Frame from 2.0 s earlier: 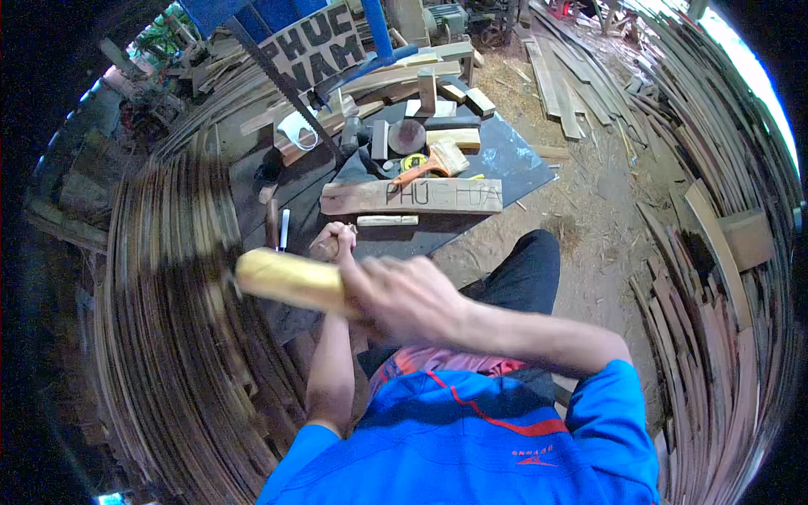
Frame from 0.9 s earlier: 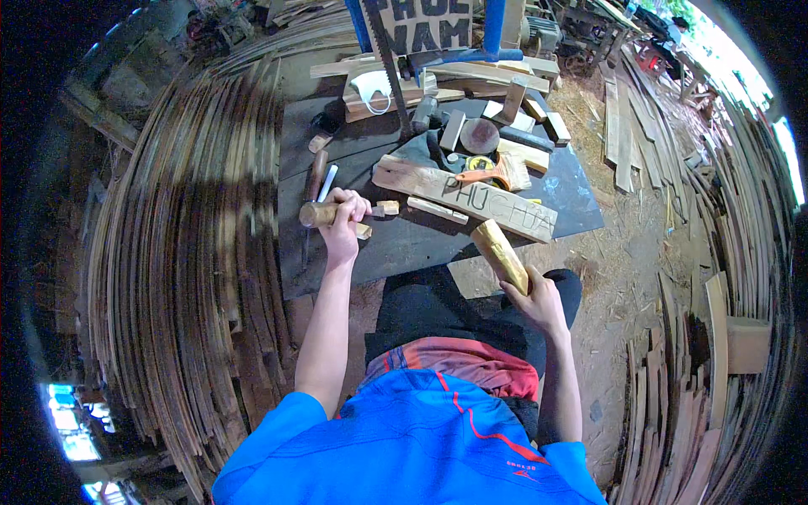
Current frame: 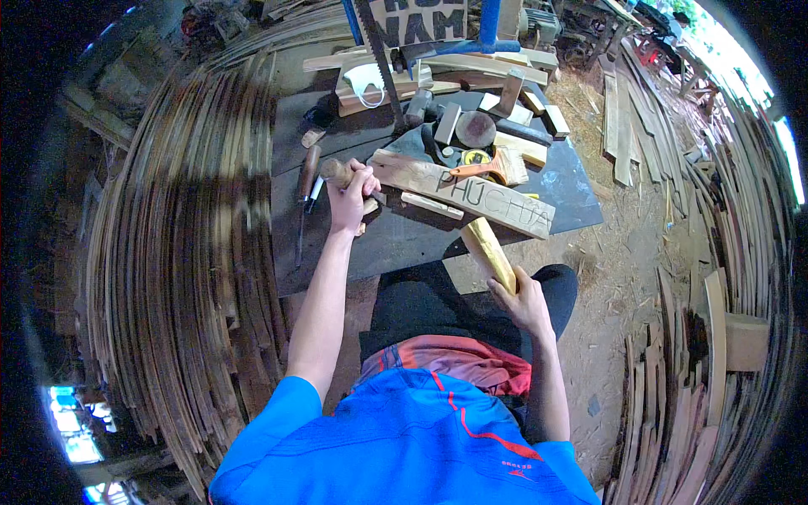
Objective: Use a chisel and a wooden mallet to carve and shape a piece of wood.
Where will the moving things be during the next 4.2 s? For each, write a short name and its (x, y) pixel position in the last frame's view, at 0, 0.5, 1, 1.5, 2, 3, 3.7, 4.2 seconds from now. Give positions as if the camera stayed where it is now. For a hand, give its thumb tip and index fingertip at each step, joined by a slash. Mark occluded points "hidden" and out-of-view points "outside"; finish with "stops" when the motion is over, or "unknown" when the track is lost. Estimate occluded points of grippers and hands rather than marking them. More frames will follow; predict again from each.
yellowish wooden mallet club: (489, 254) (489, 252) (462, 254) (480, 249) (477, 251) (481, 251) (482, 251) (490, 256)
chisel with round wooden handle: (348, 179) (356, 202) (354, 199) (365, 186) (337, 219) (333, 233) (308, 270) (274, 312)
narrow wooden workpiece strip: (432, 206) (432, 206) (430, 216) (450, 219) stops
left hand: (369, 167)/(363, 180) (379, 196)/(371, 210) (369, 184)/(366, 194) (379, 166)/(376, 179) (355, 196)/(354, 212) (347, 212)/(346, 221) (313, 246)/(313, 258) (276, 288)/(276, 297)
right hand: (491, 283)/(506, 279) (489, 279)/(503, 283) (467, 281)/(481, 280) (483, 276)/(495, 281) (480, 278)/(489, 278) (483, 277)/(487, 277) (483, 277)/(484, 272) (490, 279)/(492, 281)

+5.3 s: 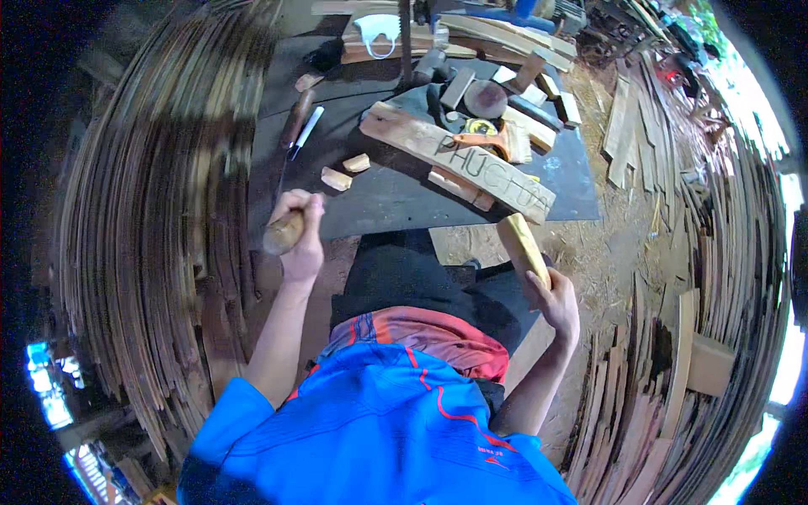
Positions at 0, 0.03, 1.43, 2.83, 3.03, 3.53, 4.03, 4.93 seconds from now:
yellowish wooden mallet club: (524, 250) (524, 251) (499, 246) (502, 237) (500, 238) (500, 236) (508, 234) (498, 242)
chisel with round wooden handle: (289, 227) (302, 221) (375, 169) (417, 152) (423, 149) (408, 168) (470, 237) (459, 229)
narrow wooden workpiece strip: (461, 189) (461, 189) (422, 203) (411, 205) stops
left hand: (320, 199)/(313, 215) (333, 194)/(326, 208) (412, 162)/(395, 178) (444, 146)/(437, 162) (452, 142)/(446, 159) (441, 166)/(430, 175) (481, 244)/(471, 235) (471, 238)/(461, 227)
right hand: (530, 274)/(534, 281) (528, 275)/(533, 281) (502, 274)/(510, 268) (502, 265)/(513, 260) (501, 265)/(511, 261) (501, 266)/(512, 262) (507, 265)/(516, 257) (500, 268)/(509, 262)

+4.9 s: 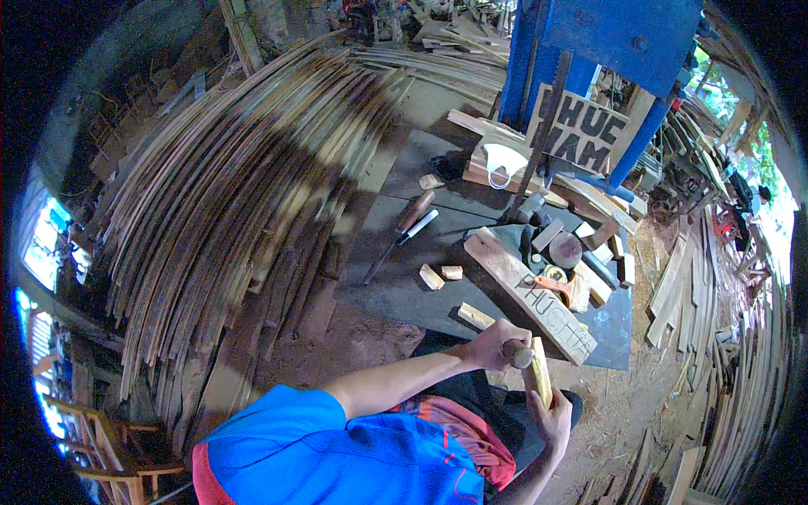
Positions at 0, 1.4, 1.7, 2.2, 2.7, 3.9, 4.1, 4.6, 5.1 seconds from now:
yellowish wooden mallet club: (539, 371) (545, 347) (603, 317) (634, 277) (623, 279) (561, 297) (572, 317) (578, 368) (549, 362)
chisel with round wooden handle: (515, 351) (496, 273) (503, 286) (502, 279) (525, 276) (527, 291) (517, 275) (462, 273) (451, 293)
left hand: (522, 361)/(518, 350) (517, 281)/(510, 289) (524, 291)/(516, 297) (521, 288)/(512, 291) (537, 286)/(535, 288) (540, 302)/(533, 299) (533, 284)/(531, 290) (492, 274)/(483, 282) (476, 291)/(471, 294)
right hand: (534, 393)/(543, 391) (533, 372)/(547, 374) (573, 376)/(605, 349) (596, 338)/(622, 331) (561, 319)/(594, 314) (553, 333)/(568, 325) (562, 350)/(570, 341) (578, 386)/(568, 393) (548, 388)/(553, 390)

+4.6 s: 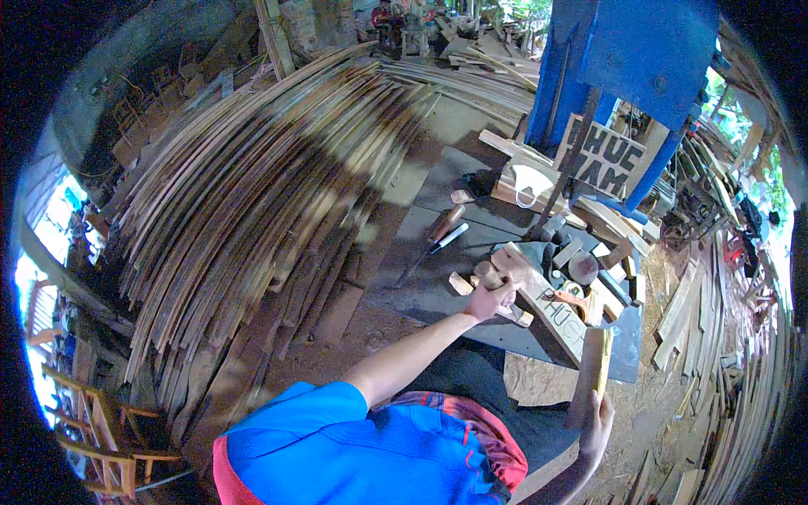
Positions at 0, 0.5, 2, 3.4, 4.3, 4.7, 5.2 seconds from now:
yellowish wooden mallet club: (593, 372) (568, 366) (544, 379) (547, 376) (547, 375) (730, 271) (702, 199)
chisel with round wooden handle: (491, 282) (482, 298) (491, 308) (507, 262) (539, 262) (549, 270) (544, 271)
left hand: (519, 283)/(510, 290) (505, 298)/(500, 300) (518, 309)/(508, 316) (530, 262)/(516, 268) (554, 272)/(551, 279) (567, 275)/(564, 285) (557, 279)/(554, 287)
right hand: (594, 389)/(583, 397) (566, 390)/(570, 393) (543, 395)/(547, 400) (544, 393)/(547, 402) (547, 403)/(557, 394) (704, 311)/(712, 296) (690, 253)/(688, 242)

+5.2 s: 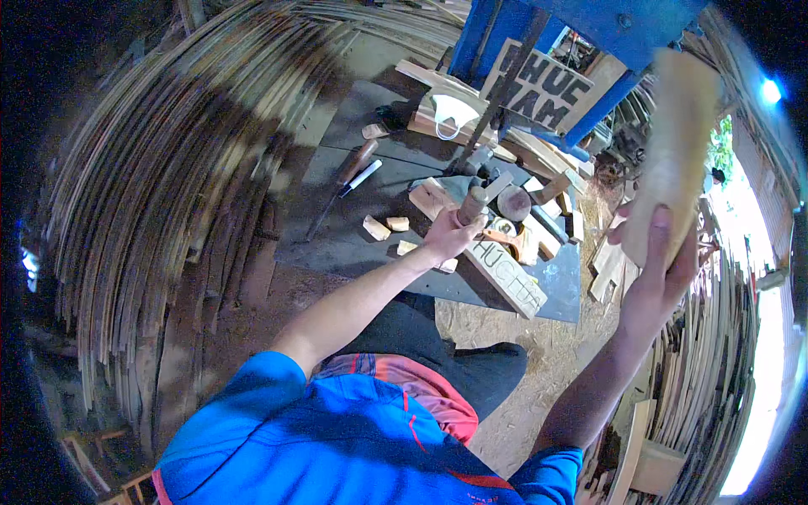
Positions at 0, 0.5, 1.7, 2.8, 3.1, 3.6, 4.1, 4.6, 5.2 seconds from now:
yellowish wooden mallet club: (673, 151) (666, 169) (685, 234) (501, 236) (612, 230) (569, 279) (482, 314) (470, 315) (468, 315)
chisel with round wooden handle: (468, 211) (472, 211) (482, 225) (466, 233) (467, 235) (457, 217) (388, 290) (375, 268) (394, 265)
left hand: (483, 219)/(480, 227) (484, 221)/(482, 229) (496, 237)/(494, 237) (486, 242)/(487, 240) (485, 239)/(481, 231) (477, 226)/(471, 232) (407, 287)/(410, 279) (408, 272)/(405, 269) (427, 264)/(420, 271)
right hand: (655, 209)/(649, 194) (645, 218)/(641, 196) (645, 258)/(647, 244) (519, 291)/(529, 271) (619, 282)/(615, 266) (555, 308)/(549, 310) (483, 336)/(483, 347) (471, 337)/(472, 344) (469, 338)/(471, 347)

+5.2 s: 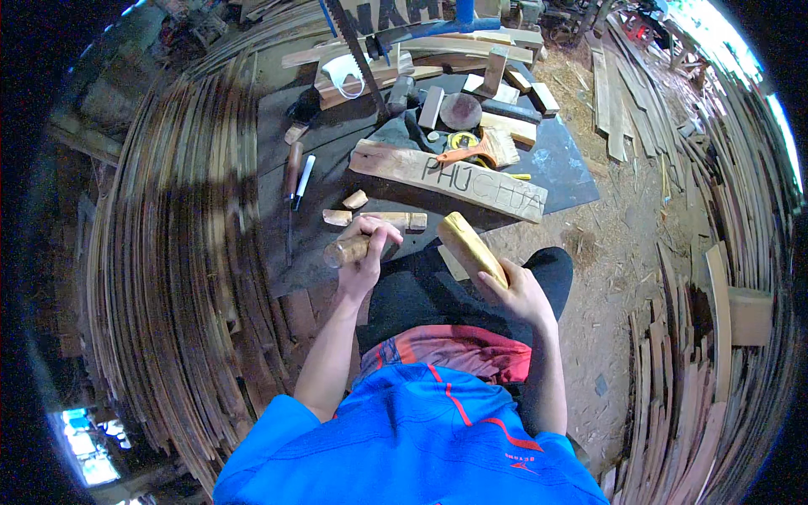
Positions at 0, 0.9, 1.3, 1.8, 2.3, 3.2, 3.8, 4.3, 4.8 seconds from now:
yellowish wooden mallet club: (472, 250) (471, 250) (469, 250) (480, 215) (418, 236) (468, 174) (548, 134) (520, 163) (568, 204)
chisel with round wooden handle: (355, 249) (353, 210) (357, 196) (381, 238) (404, 217) (424, 201) (428, 195) (430, 196) (437, 204)
left hand: (386, 229)/(386, 239) (390, 201)/(385, 215) (385, 185)/(377, 202) (406, 223)/(403, 228) (424, 216)/(421, 219) (440, 207)/(429, 210) (443, 198)/(430, 202) (445, 204)/(430, 207) (448, 212)/(440, 204)
right hand: (482, 275)/(495, 280) (480, 275)/(494, 276) (478, 276)/(490, 276) (493, 255)/(512, 238) (441, 306)/(451, 253) (503, 234)/(537, 221) (529, 254)/(557, 195) (517, 263)/(550, 193) (514, 259)/(528, 219)

